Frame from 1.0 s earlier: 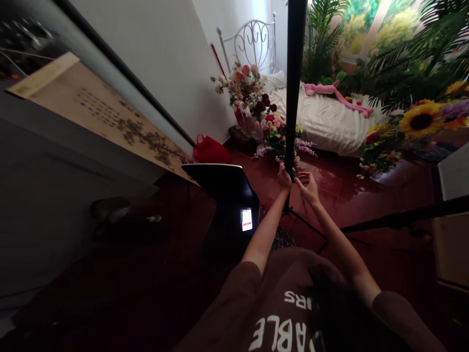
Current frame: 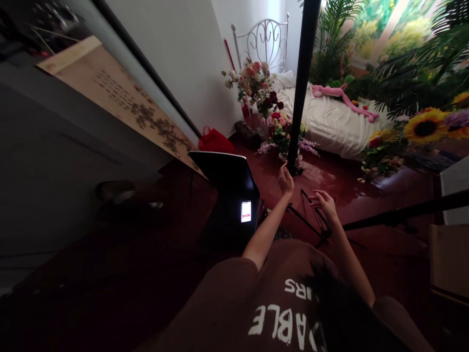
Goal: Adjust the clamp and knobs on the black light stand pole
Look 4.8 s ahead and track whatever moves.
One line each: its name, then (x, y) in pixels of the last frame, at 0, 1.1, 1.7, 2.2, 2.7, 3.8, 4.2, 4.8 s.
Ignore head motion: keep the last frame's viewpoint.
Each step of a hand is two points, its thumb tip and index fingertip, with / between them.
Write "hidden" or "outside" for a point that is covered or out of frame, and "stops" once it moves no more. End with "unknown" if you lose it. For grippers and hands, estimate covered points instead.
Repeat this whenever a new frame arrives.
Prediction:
black light stand: (296, 127) (301, 143) stops
black light stand: (407, 213) (462, 190) (460, 191) (458, 196) (458, 191) outside (468, 196) (447, 194)
left hand: (285, 169)/(289, 167) (415, 215)/(409, 214) (411, 216)/(407, 213) (412, 217)/(408, 211) (412, 217)/(408, 213) (414, 220)/(408, 214) unknown
right hand: (316, 193)/(315, 192) (423, 228)/(405, 230) (412, 229)/(416, 230) (451, 233)/(437, 230) unknown

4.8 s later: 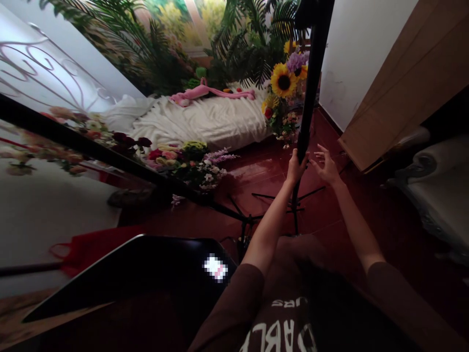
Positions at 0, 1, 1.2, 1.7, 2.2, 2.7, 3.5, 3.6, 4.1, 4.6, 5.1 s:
black light stand: (154, 178) (154, 178) (154, 178) (154, 178) (154, 178) (121, 166) (120, 163) (119, 162) (123, 164) (124, 158) (107, 159)
black light stand: (306, 122) (305, 123) (305, 124) (304, 123) (299, 157) stops
left hand: (308, 156)/(303, 150) (308, 155)/(303, 153) (308, 155)/(303, 152) (305, 160)/(301, 155) (202, 210)/(208, 208) (187, 189)/(192, 188) (191, 187)/(188, 186) (191, 187)/(187, 186) (192, 188)/(187, 185) (191, 189)/(188, 184) (190, 193)/(187, 189)

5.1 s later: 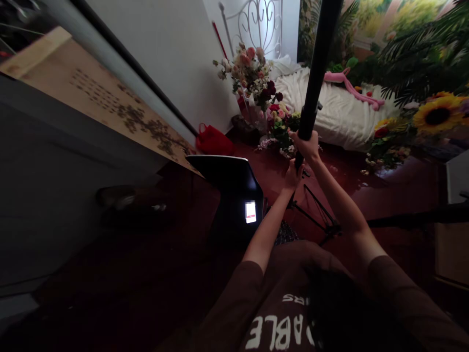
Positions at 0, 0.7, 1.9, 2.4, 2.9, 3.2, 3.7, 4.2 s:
black light stand: (308, 119) (305, 121) (305, 125) (305, 125) (304, 125) (302, 138) stops
black light stand: (412, 217) (412, 217) (412, 217) (412, 217) (412, 217) (412, 217) outside outside
left hand: (301, 166)/(298, 160) (301, 165)/(299, 161) (302, 166)/(300, 162) (301, 165)/(299, 161) (298, 170)/(297, 165) (301, 191)/(295, 187) (407, 224)/(403, 211) (423, 223)/(421, 214)
right hand: (288, 132)/(295, 140) (302, 162)/(304, 158) (306, 175)/(308, 174) (306, 171)/(308, 181) (318, 187)/(311, 190) (347, 224)/(344, 225) (426, 242)/(414, 238) (430, 238)/(433, 236)

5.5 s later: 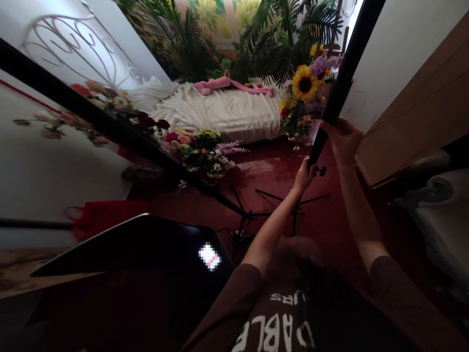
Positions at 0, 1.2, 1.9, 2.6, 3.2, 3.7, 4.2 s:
black light stand: (161, 159) (161, 159) (161, 159) (161, 159) (161, 159) (147, 139) (149, 136)
black light stand: (325, 127) (323, 130) (323, 130) (312, 161) stops
left hand: (315, 165)/(313, 159) (315, 165)/(313, 159) (315, 165)/(313, 160) (302, 176)/(302, 174) unknown

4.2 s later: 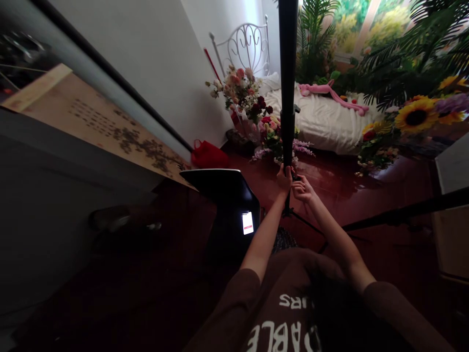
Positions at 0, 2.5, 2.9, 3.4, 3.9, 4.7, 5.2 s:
black light stand: (288, 127) (286, 136) (286, 136) (287, 134) (287, 137) (293, 151) (293, 151)
black light stand: (407, 210) (407, 210) (407, 210) (407, 210) (407, 210) (455, 185) (455, 183)
right hand: (297, 176)/(304, 184) (295, 184)/(297, 169) (297, 178)/(296, 186) (296, 181)/(303, 182) (309, 199)/(309, 198) (424, 228)/(409, 232) unknown

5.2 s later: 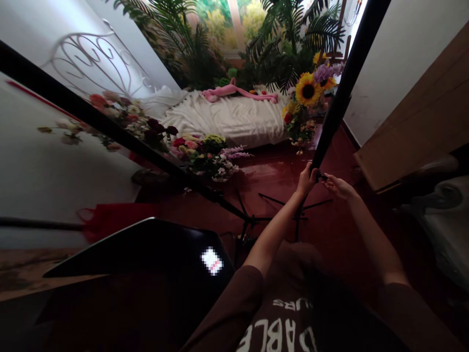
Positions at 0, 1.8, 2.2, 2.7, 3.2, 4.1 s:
black light stand: (328, 132) (326, 138) (326, 137) (325, 139) (325, 138) (324, 142)

